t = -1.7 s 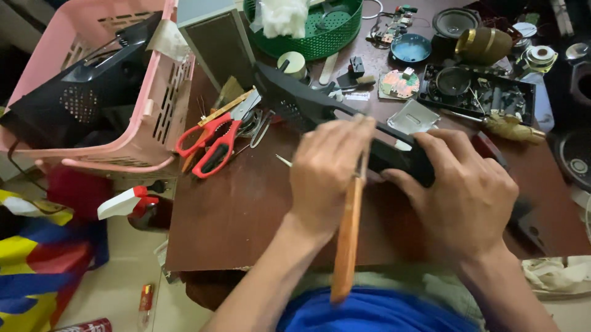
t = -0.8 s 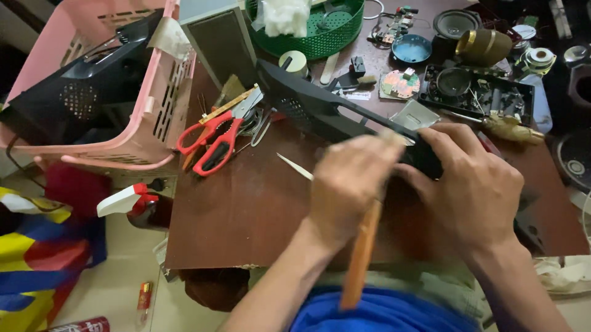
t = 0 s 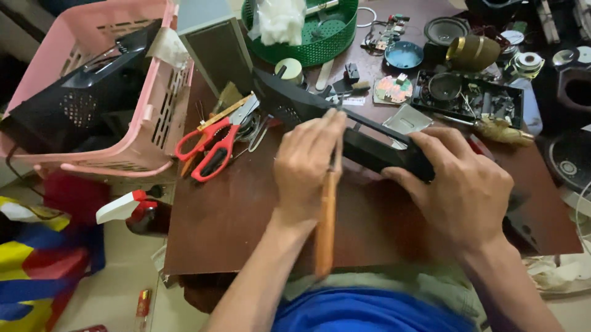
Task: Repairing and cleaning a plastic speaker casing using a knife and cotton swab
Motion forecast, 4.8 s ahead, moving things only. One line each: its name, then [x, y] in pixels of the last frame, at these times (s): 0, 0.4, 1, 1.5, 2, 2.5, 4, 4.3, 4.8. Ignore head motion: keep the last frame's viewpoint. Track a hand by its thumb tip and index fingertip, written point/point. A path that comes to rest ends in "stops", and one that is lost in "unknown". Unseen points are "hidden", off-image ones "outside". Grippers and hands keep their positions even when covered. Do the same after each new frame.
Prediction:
wooden-handled knife: [331, 184] [345, 203] [320, 192] [287, 172] [278, 170] [213, 169] [369, 215] [315, 174] [290, 211]
long black plastic speaker casing: [353, 136] [367, 142] [351, 137] [339, 133] [341, 135] [341, 134] [362, 127] [365, 135] [361, 133]
left hand: [329, 134]/[343, 113] [353, 140]/[365, 128] [329, 141]/[341, 117] [297, 112]/[304, 105] [299, 105]/[303, 103] [241, 104]/[243, 96] [403, 153]/[402, 145] [337, 119]/[339, 117] [322, 148]/[320, 141]
right hand: [387, 168]/[415, 134] [386, 166]/[413, 132] [384, 168]/[411, 133] [383, 166]/[410, 133] [383, 166]/[410, 132] [392, 169]/[410, 128] [411, 164]/[459, 150] [408, 165]/[459, 149] [426, 169]/[455, 169]

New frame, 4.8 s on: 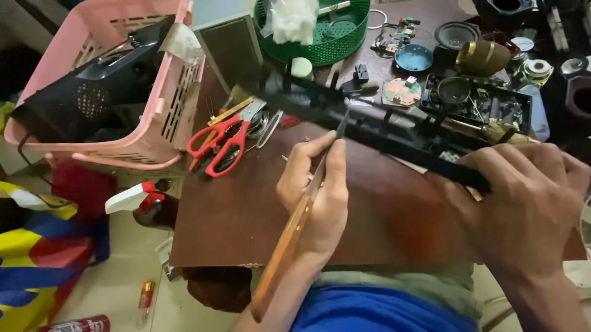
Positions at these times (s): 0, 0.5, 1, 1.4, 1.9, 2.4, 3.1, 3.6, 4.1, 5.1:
wooden-handled knife: [306, 203] [313, 204] [312, 203] [304, 195] [248, 214] [215, 205] [239, 220] [245, 211] stops
long black plastic speaker casing: [374, 131] [382, 141] [379, 143] [377, 144] [376, 143] [383, 145] stops
plastic bag of cotton wool: [293, 18] [293, 18] [293, 18] [293, 18] [293, 18] [293, 18] [293, 18] [293, 18] outside outside
left hand: [336, 144]/[334, 137] [345, 163]/[343, 157] [341, 169]/[342, 169] [339, 167]/[333, 166] [282, 169]/[279, 169] [253, 170]/[254, 171] [263, 163]/[289, 165] [293, 96]/[298, 103] [284, 32]/[286, 44] outside/[306, 33]
right hand: [436, 170]/[465, 170] [417, 179]/[432, 180] [413, 181]/[424, 184] [393, 183]/[425, 127] [386, 176]/[395, 157] [349, 228]/[353, 213] [319, 200]/[324, 187] [312, 93]/[306, 94] [288, 41]/[294, 49] [306, 31]/[301, 50]

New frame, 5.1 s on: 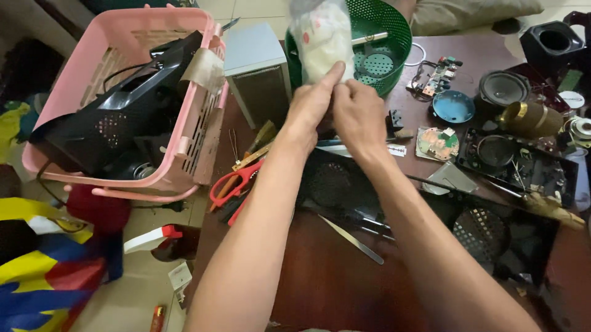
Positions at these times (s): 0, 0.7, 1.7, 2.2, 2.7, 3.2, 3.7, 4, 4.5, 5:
metal tweezers: [352, 240] [352, 240] [352, 240] [352, 240] [348, 264] [357, 291] [350, 285] [324, 240] [324, 238] [330, 247]
plastic bag of cotton wool: [323, 39] [315, 55] [334, 79] stops
left hand: [357, 59]/[341, 86] [327, 60]/[344, 92] [381, 295]/[378, 273] [328, 270]/[332, 262] [339, 273]/[350, 257] [338, 291]/[343, 296] [345, 297]/[345, 291] [325, 245]/[329, 241] [333, 240]/[329, 230] [334, 245]/[331, 236]
right hand: [342, 87]/[334, 103] [351, 161]/[368, 179] [382, 269]/[374, 267] [377, 274]/[374, 258] [358, 280]/[359, 273] [378, 271]/[370, 259] [390, 259]/[397, 263] [382, 260]/[377, 252] [370, 274]/[364, 263] [368, 271]/[369, 260]

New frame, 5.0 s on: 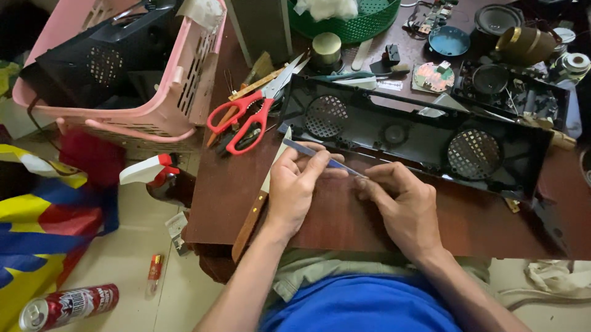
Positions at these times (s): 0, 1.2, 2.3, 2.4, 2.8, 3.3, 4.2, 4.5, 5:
metal tweezers: [323, 160] [328, 158] [316, 172] [312, 177] [204, 177] [180, 178] [190, 171] stops
small cotton ball: hidden hidden [338, 183] [305, 177] [186, 155] [172, 157] [179, 147] stops
left hand: [327, 153]/[325, 148] [345, 160]/[345, 157] [310, 164]/[318, 171] [307, 172]/[318, 171] [43, 181]/[17, 162] [186, 170]/[155, 177] [178, 168]/[151, 176] [183, 167]/[150, 177] [186, 167]/[151, 175]
right hand: [361, 183]/[362, 172] [361, 180]/[368, 177] [334, 182]/[325, 193] [322, 174]/[320, 196] [231, 176]/[235, 192] [205, 178]/[211, 192] [212, 171]/[215, 185] stops

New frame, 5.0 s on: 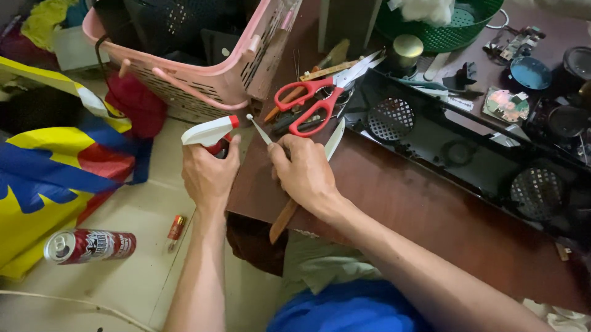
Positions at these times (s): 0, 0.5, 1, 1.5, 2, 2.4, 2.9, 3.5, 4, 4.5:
metal tweezers: [270, 142] [271, 142] [270, 144] [269, 144] [270, 143] [293, 145] [458, 173] [436, 183] [439, 184] [396, 140]
small cotton ball: [249, 116] [251, 116] [249, 117] [248, 119] [248, 118] [270, 113] [452, 140] [450, 159] [457, 155] [430, 155]
left hand: [236, 138]/[200, 139] [233, 140]/[199, 141] [233, 141]/[201, 143] [234, 142]/[201, 144] [235, 141]/[199, 142] [227, 183]/[188, 190] [451, 198]/[473, 184] [440, 173]/[450, 177] [445, 169]/[457, 175] [416, 148]/[415, 142]
right hand: [274, 148]/[271, 163] [276, 147]/[272, 162] [274, 149]/[272, 164] [274, 148]/[271, 163] [274, 149]/[272, 161] [299, 152]/[295, 168] [457, 192]/[453, 224] [469, 203]/[477, 187] [446, 179]/[455, 165] [444, 179]/[448, 172]

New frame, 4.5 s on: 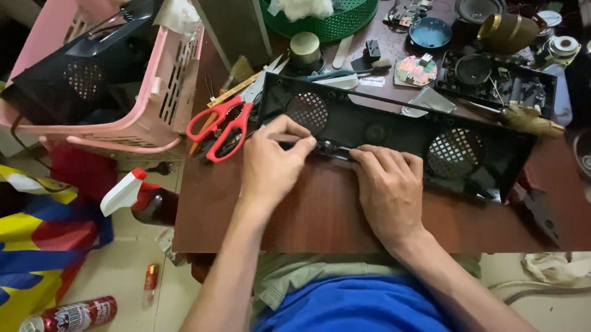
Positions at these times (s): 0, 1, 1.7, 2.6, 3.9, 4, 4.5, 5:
metal tweezers: [291, 139] [291, 135] [300, 138] [308, 128] [327, 138] [316, 126] [320, 127] [341, 131]
left hand: [311, 141]/[310, 136] [307, 141]/[309, 134] [308, 136]/[310, 134] [318, 124]/[320, 124] [335, 122]/[337, 123] [323, 112]/[323, 112] [329, 115]/[330, 113] [354, 122]/[355, 119]

